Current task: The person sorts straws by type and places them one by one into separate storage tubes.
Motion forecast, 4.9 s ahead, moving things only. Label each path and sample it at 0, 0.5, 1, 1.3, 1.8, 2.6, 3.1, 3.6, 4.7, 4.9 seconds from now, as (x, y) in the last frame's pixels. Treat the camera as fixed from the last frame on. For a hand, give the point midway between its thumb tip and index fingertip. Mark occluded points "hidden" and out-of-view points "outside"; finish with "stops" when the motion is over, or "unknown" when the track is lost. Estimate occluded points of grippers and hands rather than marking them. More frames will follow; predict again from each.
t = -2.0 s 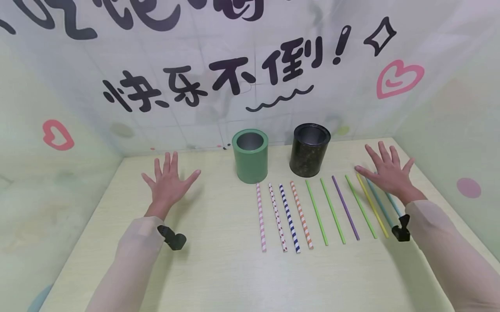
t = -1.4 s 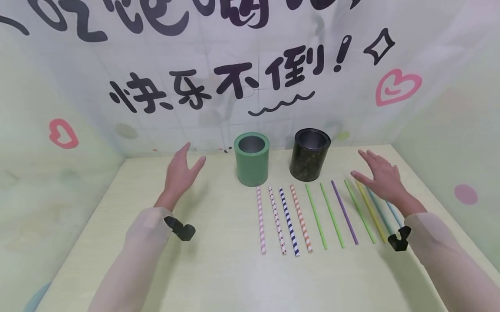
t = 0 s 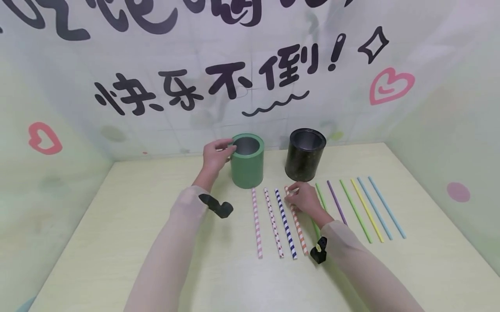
orange and white striped straw: (297, 221) (296, 222) (298, 207) (294, 187) (278, 153) (245, 106) (243, 127) (243, 136) (238, 140) (238, 140)
right hand: (280, 195) (281, 196) (280, 180) (275, 160) (260, 126) (230, 80) (231, 106) (234, 125) (231, 137) (232, 136)

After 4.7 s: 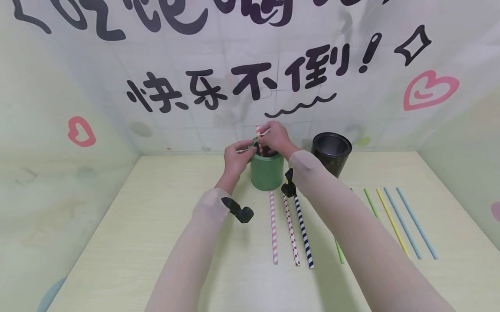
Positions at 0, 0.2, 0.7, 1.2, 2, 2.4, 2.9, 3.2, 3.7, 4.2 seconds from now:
blue and white striped straw: (303, 231) (303, 231) (303, 231) (303, 231) (303, 231) (303, 231) (302, 231) (307, 231) (310, 228) (312, 214)
right hand: (253, 138) (253, 137) (263, 134) (277, 144) (288, 185) (288, 193) (288, 197) (289, 197) (290, 194) (291, 178)

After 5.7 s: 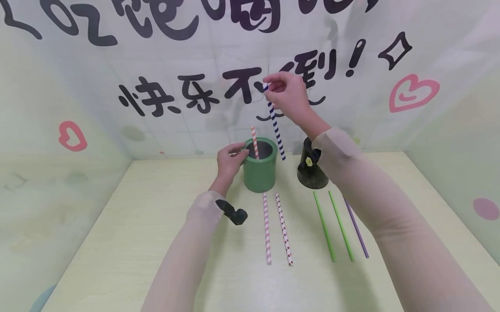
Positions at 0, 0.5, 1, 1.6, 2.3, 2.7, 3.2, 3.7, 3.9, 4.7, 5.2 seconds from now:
blue and white striped straw: (274, 121) (265, 110) (264, 123) (262, 138) (258, 143) stops
right hand: (258, 88) (251, 76) (253, 92) (253, 117) (250, 131) (249, 130) (250, 129) (254, 130) (256, 136) (266, 166) (268, 183)

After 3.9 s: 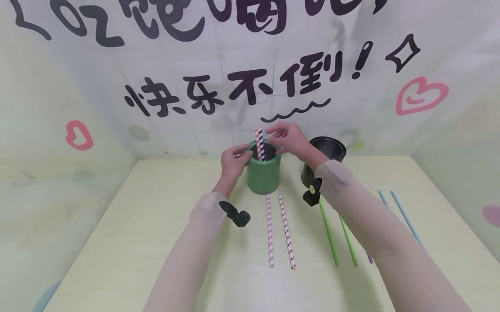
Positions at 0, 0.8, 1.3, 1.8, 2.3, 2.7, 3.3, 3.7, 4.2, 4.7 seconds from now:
white straw with red dots: (287, 231) (287, 231) (287, 231) (287, 231) (287, 232) (287, 233) (290, 230) (290, 220) (287, 191) (284, 156)
right hand: (260, 137) (270, 167) (272, 185) (274, 193) (273, 197) (272, 198) (273, 196) (274, 184) (278, 155) (277, 121)

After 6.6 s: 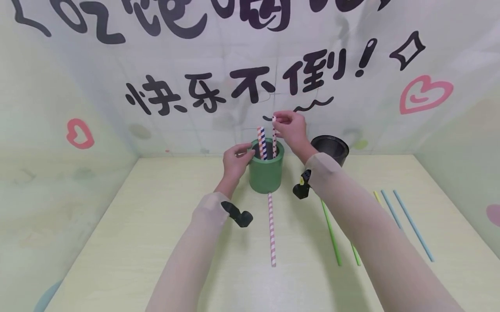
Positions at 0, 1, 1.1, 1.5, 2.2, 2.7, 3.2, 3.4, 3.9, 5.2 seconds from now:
right hand: (266, 119) (258, 129) (258, 129) (258, 128) (268, 132) (276, 150) (276, 176) (273, 185) (265, 194) (263, 197)

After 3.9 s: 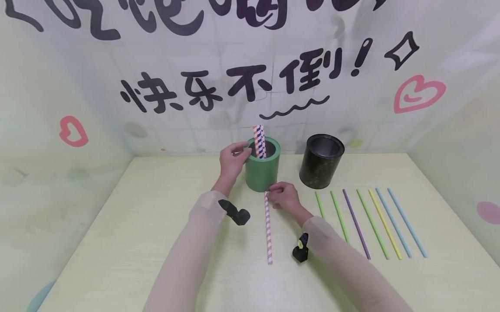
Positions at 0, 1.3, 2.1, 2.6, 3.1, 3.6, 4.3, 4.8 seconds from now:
pink and white striped straw: (268, 228) (273, 229) (273, 226) (276, 212) (281, 195) (283, 166) (276, 125) (274, 120)
right hand: (262, 192) (259, 196) (262, 191) (268, 174) (273, 156) (275, 130) (269, 87) (268, 86)

